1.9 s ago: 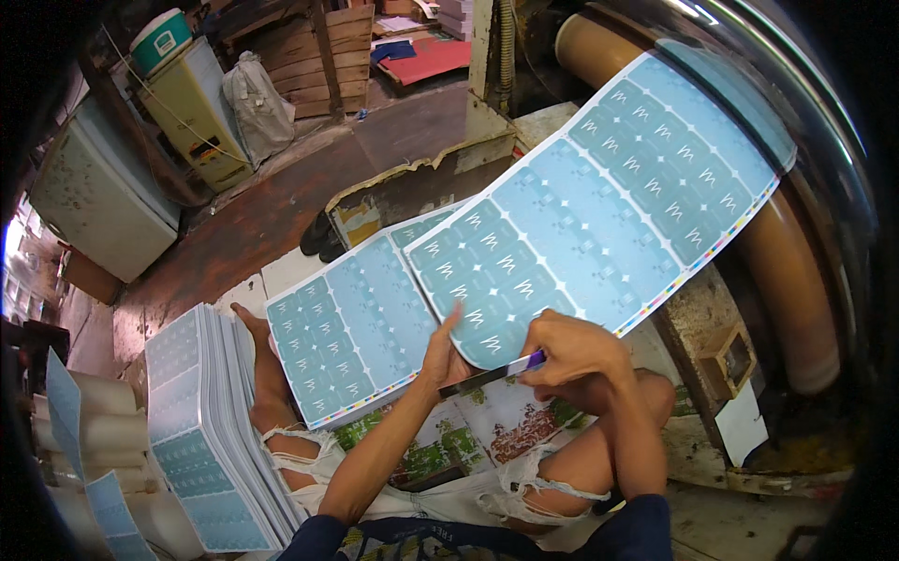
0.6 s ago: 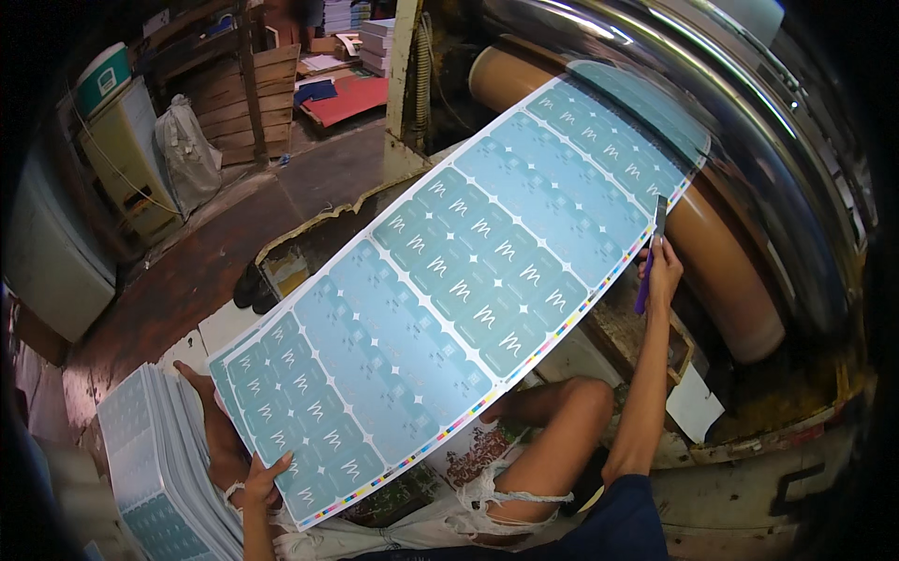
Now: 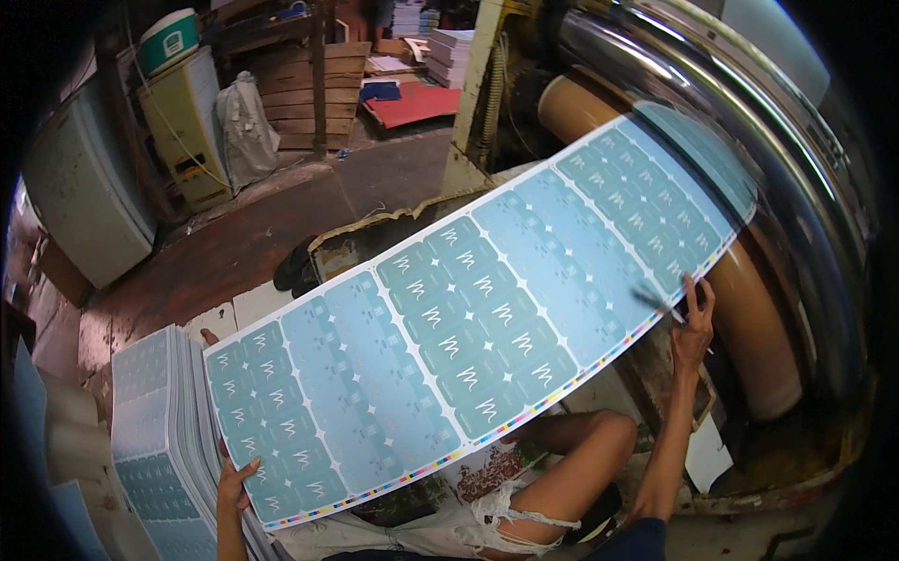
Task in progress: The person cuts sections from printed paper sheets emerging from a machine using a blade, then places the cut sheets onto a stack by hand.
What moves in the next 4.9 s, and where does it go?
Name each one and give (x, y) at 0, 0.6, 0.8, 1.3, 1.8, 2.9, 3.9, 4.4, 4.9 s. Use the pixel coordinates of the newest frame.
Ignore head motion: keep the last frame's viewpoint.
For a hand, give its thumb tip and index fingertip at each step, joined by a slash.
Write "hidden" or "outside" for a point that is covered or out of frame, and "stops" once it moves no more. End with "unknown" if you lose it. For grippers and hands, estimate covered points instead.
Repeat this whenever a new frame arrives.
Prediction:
purple-handled knife: (669, 310) (713, 219) (602, 341) (517, 378) (303, 401) (380, 497) (697, 420) outside (541, 461)
blue printed sheet: (428, 337) (373, 376) (339, 389) (341, 373) (277, 390) stops
blue printed sheet: (646, 203) (654, 167) (583, 284) (507, 329) (238, 369) (474, 441) (582, 322) (350, 397) (317, 403)
blue printed sheet: hidden hidden hidden hidden hidden hidden hidden (586, 257) (549, 250)
left hand: (256, 461)/(250, 443) (217, 475)/(209, 464) (222, 458)/(215, 445) (238, 438)/(232, 429) (80, 431)/(36, 406) (360, 421)/(370, 414) (434, 408)/(416, 399) (208, 466)/(208, 452) (164, 471)/(159, 458)
right hand: (687, 313)/(688, 276) (708, 244)/(703, 219) (605, 366)/(600, 338) (517, 394)/(515, 382) (301, 417)/(311, 413) (397, 502)/(391, 476) (679, 417)/(680, 424) (589, 556)/outside (546, 452)/(545, 442)

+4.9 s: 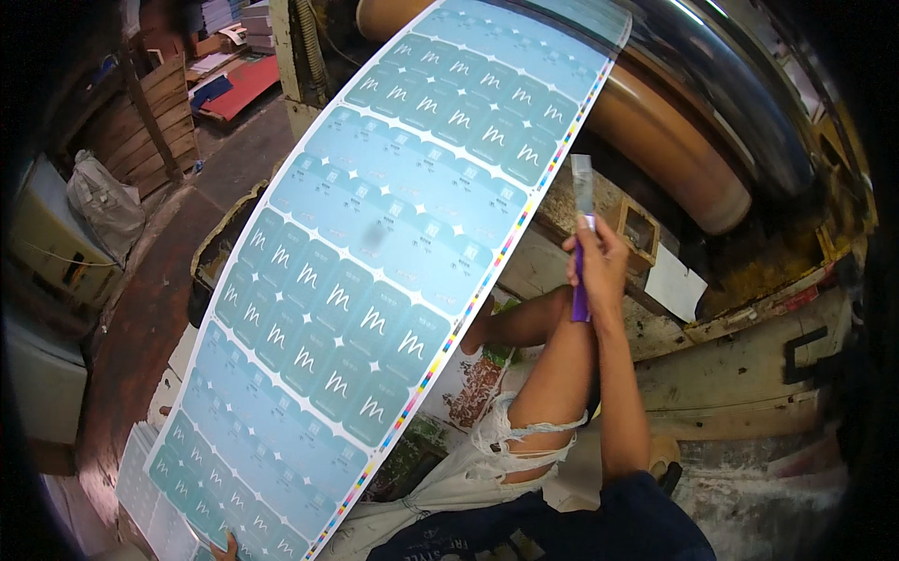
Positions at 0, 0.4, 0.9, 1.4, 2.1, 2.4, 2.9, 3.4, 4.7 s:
purple-handled knife: (583, 236) (577, 218) (556, 117) (478, 275) (372, 434) (368, 474) (344, 496) (395, 380) (605, 9)
blue printed sheet: (323, 330) (346, 339) (332, 329) (242, 463) (222, 425) (162, 479) stops
blue printed sheet: (471, 91) (485, 90) (507, 38) (329, 211) (217, 411) (161, 469) (128, 383) (317, 245) (253, 363)
blue printed sheet: hidden hidden hidden hidden hidden hidden hidden (495, 37) outside
left hand: (227, 532)/(213, 524) (237, 537)/(224, 536) (239, 536)/(228, 534) (216, 549)/(212, 543) (206, 472)/(196, 467) (267, 443)/(236, 425) (271, 415)/(283, 396) (255, 468)/(243, 451) (213, 559)/(201, 546)
right hand: (585, 221)/(575, 220) (554, 231)/(551, 222) (576, 135)/(557, 117) (490, 282)/(459, 255) (409, 449)/(362, 425) (401, 486)/(362, 463) (378, 498)/(335, 473) (419, 390)/(402, 373) (606, 26)/(601, 5)

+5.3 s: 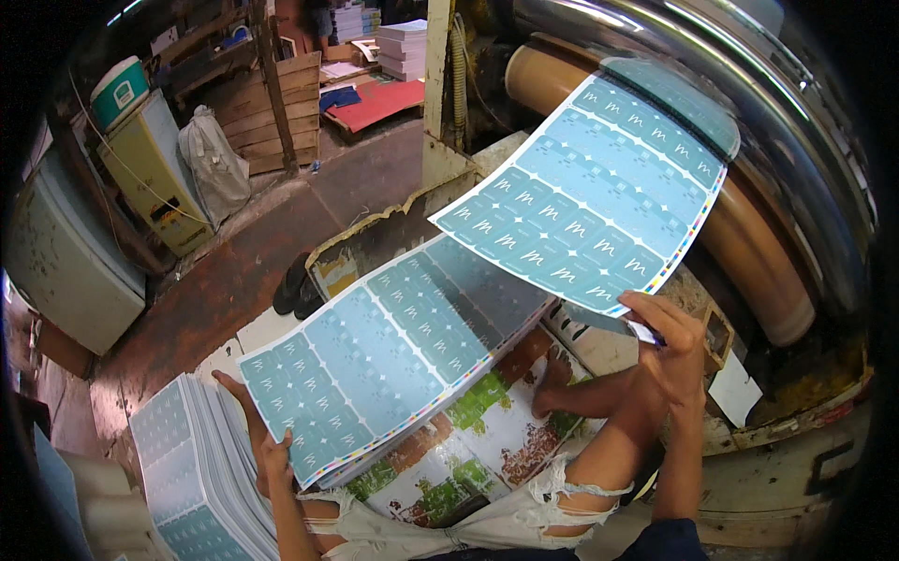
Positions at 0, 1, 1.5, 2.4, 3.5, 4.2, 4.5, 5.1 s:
purple-handled knife: (625, 327) (561, 434) (474, 466) (570, 352) (677, 394) hidden hidden hidden
blue printed sheet: (393, 344) (354, 348) stops
blue printed sheet: (597, 196) (570, 253) (541, 257) (520, 227) (474, 256) (466, 245) (458, 255) (455, 288)
blue printed sheet: hidden hidden hidden hidden (576, 141) (547, 169) (546, 165) (537, 200)
black phone: hidden hidden (687, 409) (687, 409) (653, 394) hidden hidden hidden
left hand: (293, 428)/(289, 417) (471, 375)/(460, 353) (411, 369)/(410, 361) (282, 415)/(275, 396) (280, 414)/(281, 413) (329, 356)/(324, 355) (338, 353)/(331, 352) (321, 371)/(313, 368)
right hand: (652, 333)/(634, 295) (580, 437)/(562, 400) (512, 471)/(486, 437) (572, 378)/(579, 353) (654, 381)/(665, 403) unknown

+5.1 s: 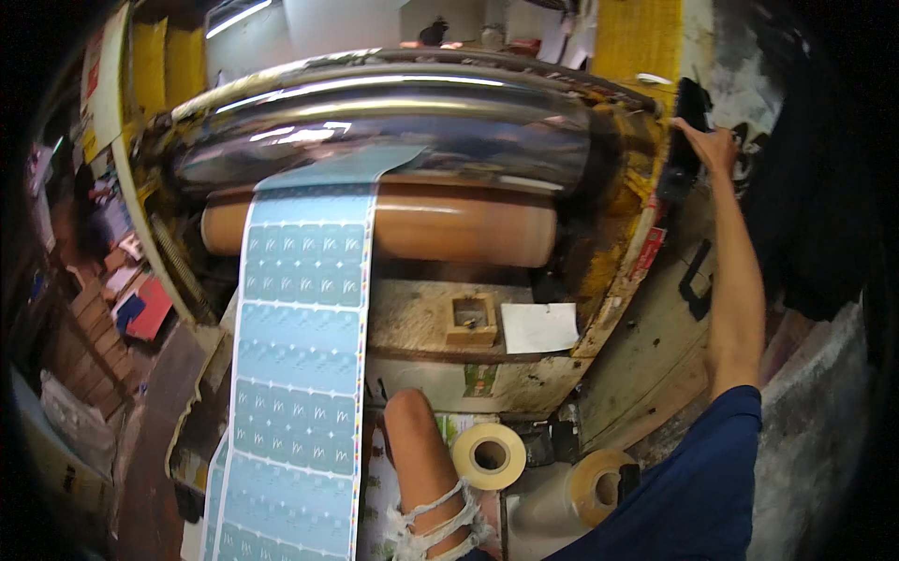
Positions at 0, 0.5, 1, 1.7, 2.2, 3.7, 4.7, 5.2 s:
purple-handled knife: (822, 428) hidden hidden outside hidden (544, 294) outside (479, 559)
blue printed sheet: (285, 526) hidden hidden hidden hidden (491, 442) hidden hidden
blue printed sheet: (299, 337) (340, 537) outside outside hidden (329, 548) outside outside
blue printed sheet: hidden hidden hidden hidden hidden (546, 140) outside outside
black phone: (688, 123) hidden hidden hidden hidden (822, 132) hidden hidden

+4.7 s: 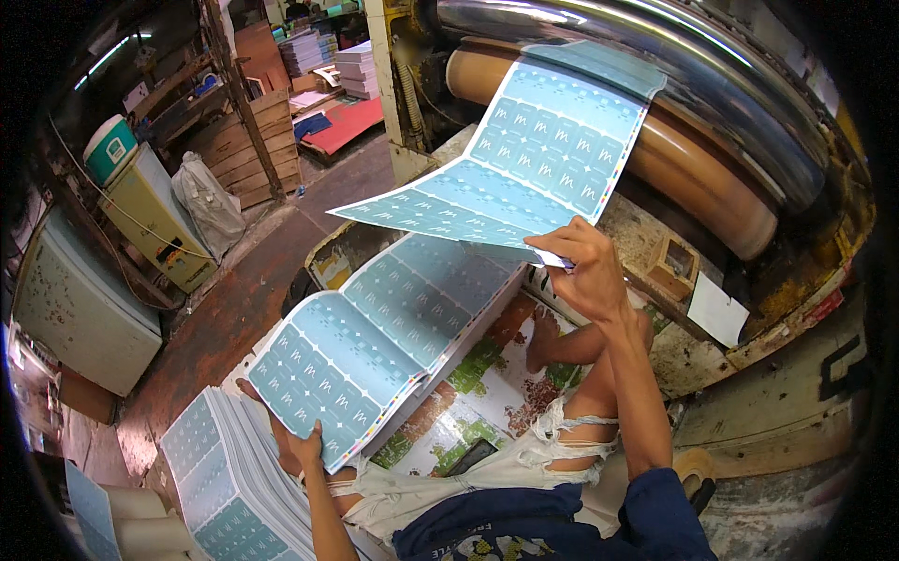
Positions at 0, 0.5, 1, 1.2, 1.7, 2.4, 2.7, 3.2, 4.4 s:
purple-handled knife: (531, 255) (538, 266) (502, 273) (507, 287) (516, 278) (597, 233) (598, 210) (568, 192) (539, 264)
blue printed sheet: (520, 175) (515, 188) (483, 212) (500, 210) (475, 257) (447, 300) (449, 308) (414, 313) (403, 290)
blue printed sheet: hidden hidden hidden hidden (559, 106) (560, 129) (564, 134) (570, 135) (588, 117)
left hand: (321, 426)/(295, 415) (308, 417)/(292, 409) (319, 400)/(305, 396) (336, 376)/(313, 372) (371, 408)/(352, 397) (320, 449)/(304, 445) (326, 454)/(316, 447) (326, 419)/(314, 414) (479, 274)/(465, 284)
right hand: (561, 268)/(536, 245) (555, 270)/(534, 247) (518, 279)/(496, 254) (516, 296)/(493, 266) (535, 288)/(529, 284) (595, 222)/(595, 220) (613, 207)/(602, 186) (586, 201)/(576, 189) (548, 264)/(546, 263)

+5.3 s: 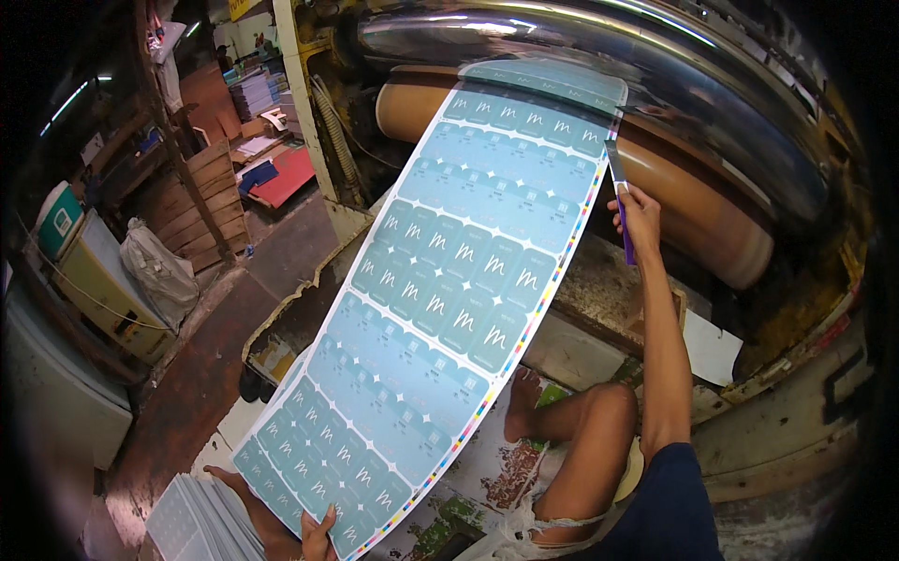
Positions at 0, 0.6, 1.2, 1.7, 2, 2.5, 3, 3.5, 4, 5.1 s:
purple-handled knife: (621, 196) (586, 178) (616, 161) (479, 363) (450, 376) (395, 471) (418, 499) (693, 152) (682, 220) (583, 314)
blue printed sheet: (414, 330) (427, 306) (427, 328) (328, 513) (246, 512) (246, 512) (246, 512) (246, 512) hidden hidden
blue printed sheet: (531, 119) (532, 111) (580, 101) (474, 298) (459, 317) (407, 321) (468, 288) (577, 268) (548, 297) (380, 439)
left hand: (330, 511)/(317, 496) (332, 522)/(324, 510) (281, 542)/(269, 530) (288, 530)/(264, 517) (370, 491)/(351, 468) (368, 478)/(352, 447) (394, 452)/(399, 442) (479, 507)/(454, 482) (503, 478)/(466, 460) outside
right hand: (621, 187)/(615, 184) (616, 187)/(598, 149) (636, 171)/(618, 158) (501, 368)/(488, 358) (466, 382)/(463, 374) (430, 460)/(416, 456) (438, 499)/(462, 475) (689, 168)/(681, 182) (687, 211)/(680, 206) (608, 321)/(596, 306)

